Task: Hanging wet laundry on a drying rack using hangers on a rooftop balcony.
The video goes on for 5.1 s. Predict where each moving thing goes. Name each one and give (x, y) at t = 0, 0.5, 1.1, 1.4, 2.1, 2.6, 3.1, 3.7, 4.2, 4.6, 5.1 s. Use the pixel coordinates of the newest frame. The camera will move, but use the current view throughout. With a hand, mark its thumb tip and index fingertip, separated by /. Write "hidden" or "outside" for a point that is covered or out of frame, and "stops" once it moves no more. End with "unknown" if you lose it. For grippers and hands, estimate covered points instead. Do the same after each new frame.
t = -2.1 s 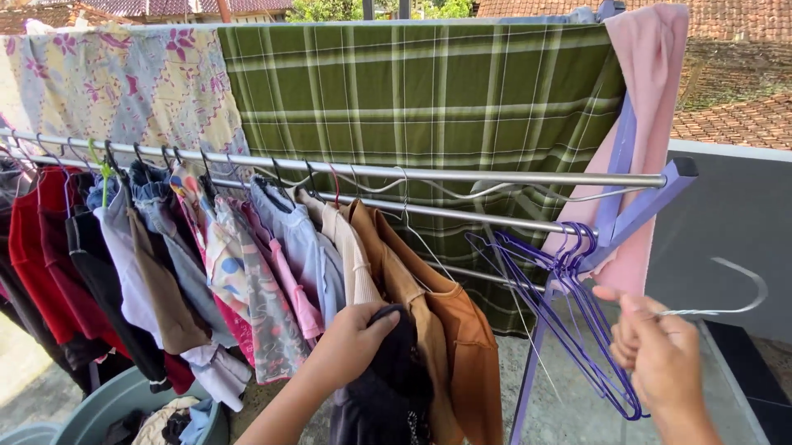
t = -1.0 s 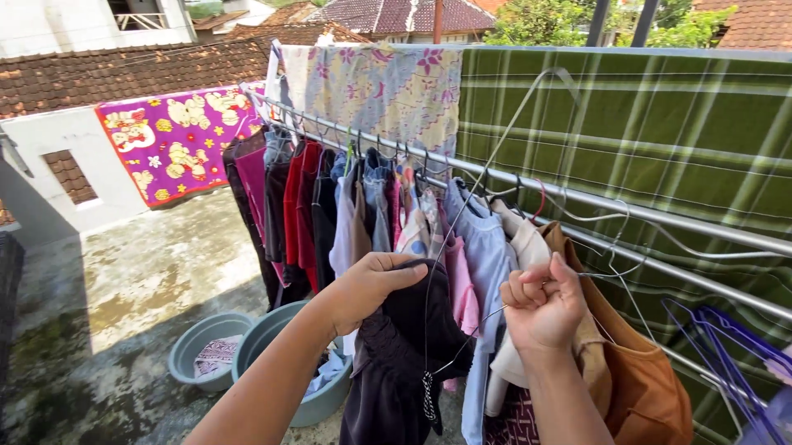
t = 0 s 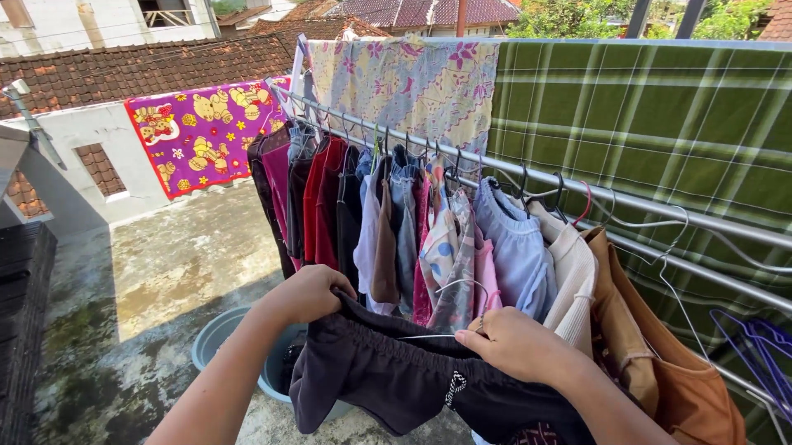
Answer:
dark drawstring shorts: (427, 386) (564, 435) outside outside outside stops
silver wire hanger: (464, 331) (564, 334) outside outside (715, 292) stops
black elastic-waist shorts: hidden hidden hidden hidden hidden (329, 370) (329, 370) (333, 395) (298, 334) (291, 275) (385, 305)
left hand: (334, 304)/(358, 304) (521, 330)/(497, 339) (673, 382)/(651, 374) (664, 384)/(649, 373) (445, 286)/(435, 248) (267, 318)/(254, 300) (286, 386)/(273, 379) (294, 398)/(279, 387) (287, 330)/(289, 325) (278, 233)/(289, 229) (317, 296)/(324, 294)
right hand: (457, 335)/(502, 342) (645, 389)/(655, 417) outside outside (532, 290)/(531, 259) (330, 326)/(325, 309) (337, 366)/(338, 358) (335, 392)/(338, 390) (293, 347)/(293, 346) (313, 299)/(317, 287) (430, 257)/(420, 260)

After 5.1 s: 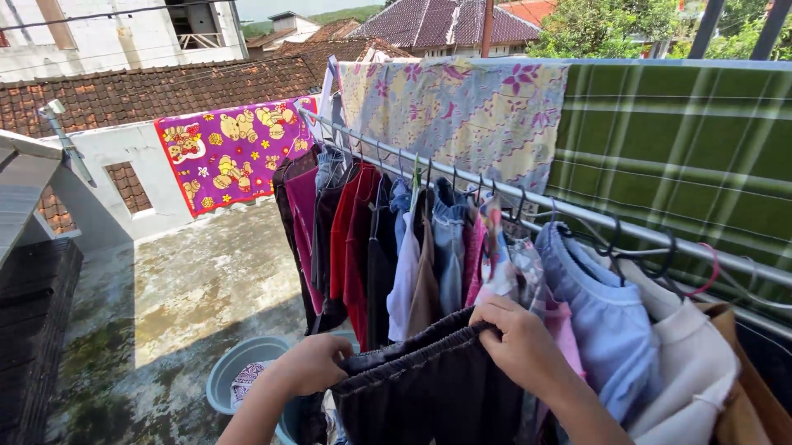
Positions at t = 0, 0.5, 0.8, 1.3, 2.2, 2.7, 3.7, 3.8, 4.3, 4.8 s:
dark drawstring shorts: (765, 365) (765, 365) (765, 365) (765, 365) (765, 365) (765, 365) (765, 365) (765, 365) outside outside
black elastic-waist shorts: (427, 389) outside outside outside outside outside outside outside hidden outside
left hand: (343, 374)/(351, 369) outside outside outside outside outside outside outside outside outside
right hand: (486, 333)/(473, 337) outside outside outside unknown

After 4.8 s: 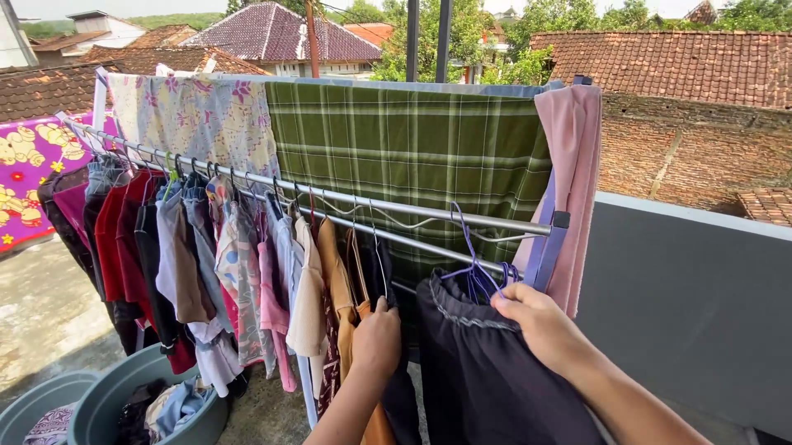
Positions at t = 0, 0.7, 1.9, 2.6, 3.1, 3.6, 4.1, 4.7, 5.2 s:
dark drawstring shorts: (390, 334) (350, 312) stops
black elastic-waist shorts: (495, 371) (406, 333) hidden hidden hidden hidden hidden (379, 323) (379, 323)
light purple hanger: (475, 263) (410, 250) hidden hidden hidden hidden hidden hidden (398, 244)
cream T-shirt: (160, 408) (160, 408) (160, 408) (182, 403) (131, 377) (58, 317) (16, 347) (164, 330) (278, 358)
left hand: (378, 332)/(392, 321) (393, 344)/(386, 306) (29, 403)/(2, 397) (113, 435)/(102, 426) (133, 423)/(114, 416) (38, 336)/(43, 336) outside (143, 332)/(161, 325) (246, 335)/(236, 337)
right hand: (497, 299)/(498, 315) (404, 283)/(417, 268) (130, 376)/(131, 362) (174, 418)/(168, 419) (144, 376)/(145, 376) (78, 300)/(88, 285) (80, 285)/(68, 280) (169, 291)/(174, 297) (359, 290)/(356, 293)

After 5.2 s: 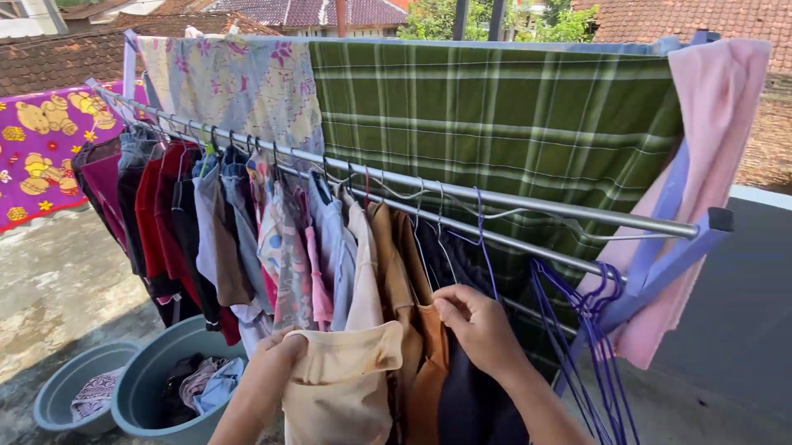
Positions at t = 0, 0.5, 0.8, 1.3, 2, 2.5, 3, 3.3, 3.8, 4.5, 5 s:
cream T-shirt: (340, 383) (336, 435) (338, 440) outside outside outside outside outside outside outside outside
dark purple hanger: hidden (580, 339) (577, 322) (570, 305) (320, 392) (208, 370) (31, 403) outside (124, 381) (235, 374) (593, 339)
left hand: (301, 353)/(291, 356) (332, 378)/(328, 381) (330, 378)/(314, 389) (305, 352)/(285, 372) (305, 408)/(297, 422) (157, 376)/(82, 443) outside outside (80, 416)/(91, 404) (162, 383)/(153, 415) (472, 325)/(470, 316)
right hand: (439, 303)/(432, 304) (586, 333)/(584, 326) (579, 333)/(581, 311) (639, 358)/(619, 344) (315, 410)/(322, 405) (349, 372)/(331, 378) (296, 427)/(270, 421) (312, 384)/(302, 379) (244, 355)/(249, 356) (360, 398)/(345, 393) (745, 399)/(701, 370)

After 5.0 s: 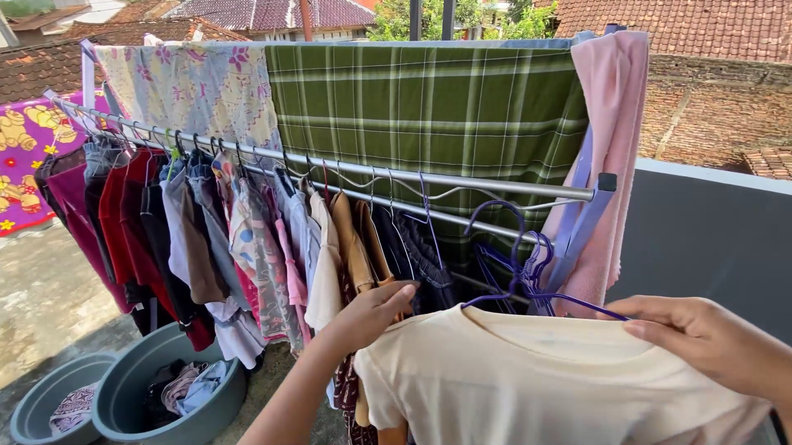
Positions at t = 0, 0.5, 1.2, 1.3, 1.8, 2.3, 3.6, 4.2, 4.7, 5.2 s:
black elastic-waist shorts: (428, 272) (411, 358) (404, 324) (405, 325) (478, 286) stops
cream T-shirt: (544, 383) (615, 380) (469, 353) (472, 353) (504, 266) stops
dark purple hanger: (517, 294) (647, 290) (462, 232) (461, 235) (461, 230) hidden hidden hidden hidden hidden
mauve garment: (181, 386) (181, 386) (181, 386) (181, 386) (181, 386) (181, 386) (191, 394) (112, 324) (43, 299) (161, 309)
left hand: (411, 287)/(416, 284) (407, 309)/(417, 304) (429, 318)/(423, 284) (428, 321)/(422, 284) (243, 315)/(222, 284) (11, 397)/outside (155, 428)/(143, 424) (99, 322)/(104, 317) outside (60, 298)/(54, 301)
right hand: (630, 328)/(603, 311) (781, 371)/(751, 361) (488, 290)/(484, 261) (485, 293)/(483, 263) (274, 305)/(269, 267) (124, 361)/(121, 333) (186, 413)/(184, 411) (116, 305)/(115, 297) (89, 326)/(99, 287) (236, 271)/(238, 230)

